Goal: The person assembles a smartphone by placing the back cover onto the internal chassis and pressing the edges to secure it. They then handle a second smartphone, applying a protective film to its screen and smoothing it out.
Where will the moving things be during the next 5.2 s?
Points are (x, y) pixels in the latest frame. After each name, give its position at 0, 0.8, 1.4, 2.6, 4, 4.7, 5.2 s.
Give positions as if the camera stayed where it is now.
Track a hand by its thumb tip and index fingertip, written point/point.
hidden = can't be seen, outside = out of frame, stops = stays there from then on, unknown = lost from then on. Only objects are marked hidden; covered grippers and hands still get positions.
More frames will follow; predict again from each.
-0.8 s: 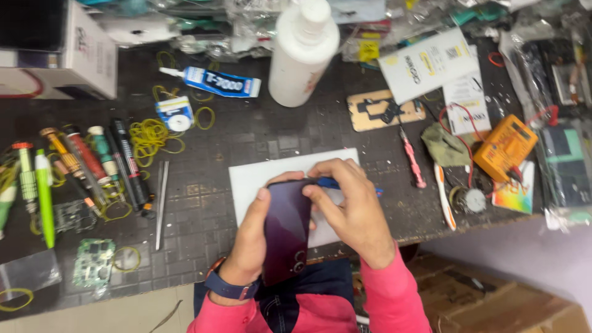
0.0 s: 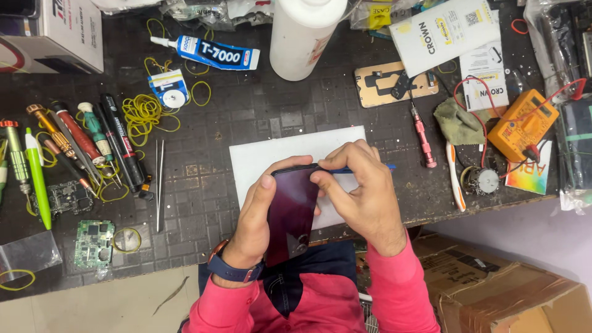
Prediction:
dark blue-purple smartphone: (292, 215) (292, 214) (281, 210) (293, 226) (476, 48) (469, 59) (469, 59)
blue utility knife: (348, 170) (341, 165) (369, 135) (381, 158) (381, 158) (427, 116) (402, 114)
left hand: (265, 173)/(307, 160) (264, 176)/(313, 171) (242, 167)/(299, 158) (248, 190)/(295, 153) (271, 180)/(291, 169) (271, 179)/(289, 171) (148, 320)/(176, 247)
right hand: (316, 177)/(329, 170) (316, 179)/(326, 169) (357, 131)/(358, 123) (281, 264)/(313, 186) (445, 85)/(506, 40) (426, 110)/(436, 98) (371, 141)/(385, 110)

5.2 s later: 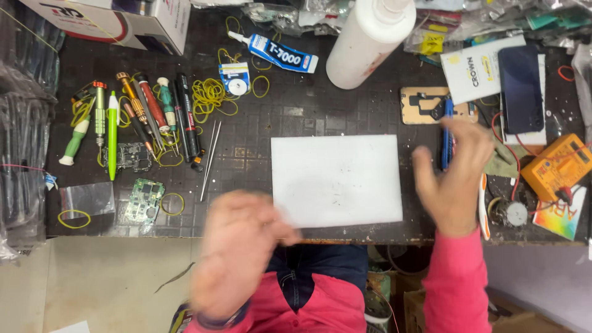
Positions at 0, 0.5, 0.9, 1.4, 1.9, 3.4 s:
yellow gradient smartphone: hidden hidden hidden (160, 218) (350, 208) (349, 209)
left hand: (211, 263)/(240, 209) (73, 305)/(92, 271) (93, 286)/(104, 256) (202, 263)/(208, 216) (335, 225)/(352, 194) (333, 174)/(382, 199)
right hand: (420, 156)/(442, 129) (352, 204)/(356, 168) (355, 204)/(359, 169) (358, 204)/(363, 171) (409, 231)/(416, 192) (386, 206)/(396, 176)

